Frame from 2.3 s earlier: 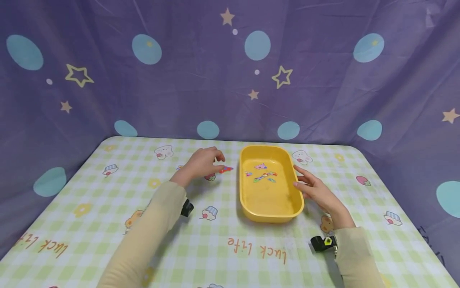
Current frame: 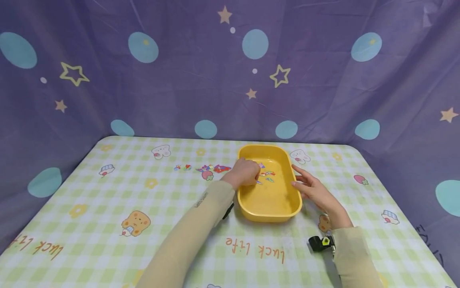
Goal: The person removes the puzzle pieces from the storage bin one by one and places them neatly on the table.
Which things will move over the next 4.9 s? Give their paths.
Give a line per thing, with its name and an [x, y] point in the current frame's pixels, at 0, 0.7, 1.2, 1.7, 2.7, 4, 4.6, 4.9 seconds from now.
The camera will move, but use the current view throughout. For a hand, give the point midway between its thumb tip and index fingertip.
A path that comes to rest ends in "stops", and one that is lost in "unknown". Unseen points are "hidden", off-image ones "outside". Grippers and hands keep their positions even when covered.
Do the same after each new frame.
long blue-purple puzzle piece: [257, 182] [261, 177] [253, 164] [236, 157] [189, 159] [168, 167] stops
left hand: [249, 181] [256, 174] [252, 164] [232, 159] [185, 159] [162, 166] [183, 157] [200, 155]

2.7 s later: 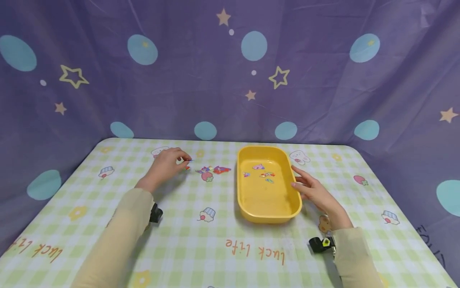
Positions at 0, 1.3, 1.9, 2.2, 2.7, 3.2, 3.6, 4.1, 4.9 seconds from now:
long blue-purple puzzle piece: [188, 161] [168, 168] stops
left hand: [185, 161] [162, 168] [182, 158] [199, 157] [230, 160] [253, 173] [264, 182] [260, 187] [258, 177]

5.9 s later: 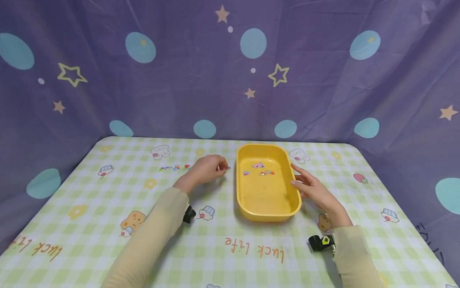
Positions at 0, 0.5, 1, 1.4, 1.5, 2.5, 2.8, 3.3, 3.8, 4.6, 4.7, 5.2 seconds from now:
green-teal puzzle piece: [226, 170] [220, 178] stops
white multicolored puzzle piece: [262, 174] [262, 174] [262, 174] [262, 174] [262, 174] [263, 175] [264, 178] [267, 177] [265, 171] [238, 162] [233, 163] [211, 171]
left hand: [221, 170] [215, 177] [217, 171] [234, 162] [240, 161] [257, 177] [258, 179] [259, 179] [258, 172] [232, 163] [228, 163] [206, 171]

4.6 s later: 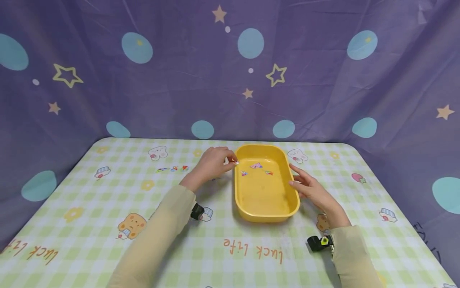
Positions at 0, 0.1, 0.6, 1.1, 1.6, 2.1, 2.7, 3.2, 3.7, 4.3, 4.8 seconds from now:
white multicolored puzzle piece: [236, 162] [231, 164] [209, 172] [205, 178] stops
left hand: [230, 163] [226, 164] [204, 172] [198, 179] [207, 172] [226, 164] [255, 169] [262, 177] [262, 179] [258, 180] [258, 183]

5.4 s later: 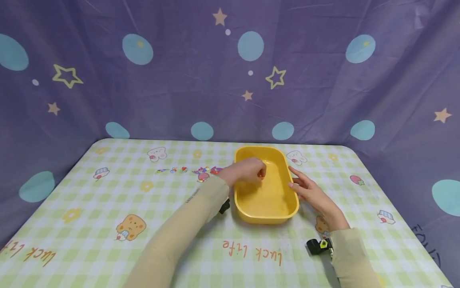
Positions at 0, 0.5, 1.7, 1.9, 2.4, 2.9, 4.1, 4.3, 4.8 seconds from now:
red-orange puzzle piece: [262, 177] [245, 168] [194, 176] [192, 178] [191, 180] hidden [190, 180] stops
left hand: [256, 179] [240, 168] [190, 179] [189, 180] [188, 179] [210, 168] [244, 174] [240, 175] [240, 175]

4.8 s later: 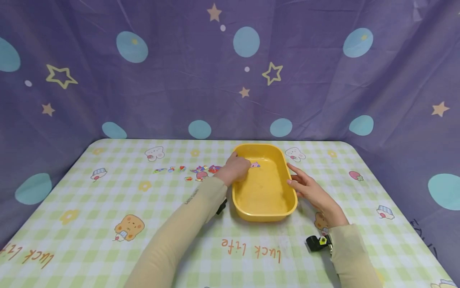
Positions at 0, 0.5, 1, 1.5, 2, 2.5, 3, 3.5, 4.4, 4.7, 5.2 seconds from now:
small purple-pink puzzle piece: hidden hidden hidden [250, 172] [243, 163] [220, 160] [194, 169] [180, 175] [176, 179] stops
left hand: [238, 173] [237, 177] [239, 176] [244, 174] [238, 163] [217, 160] [191, 168] [176, 175] [181, 170] [196, 164] [225, 159]

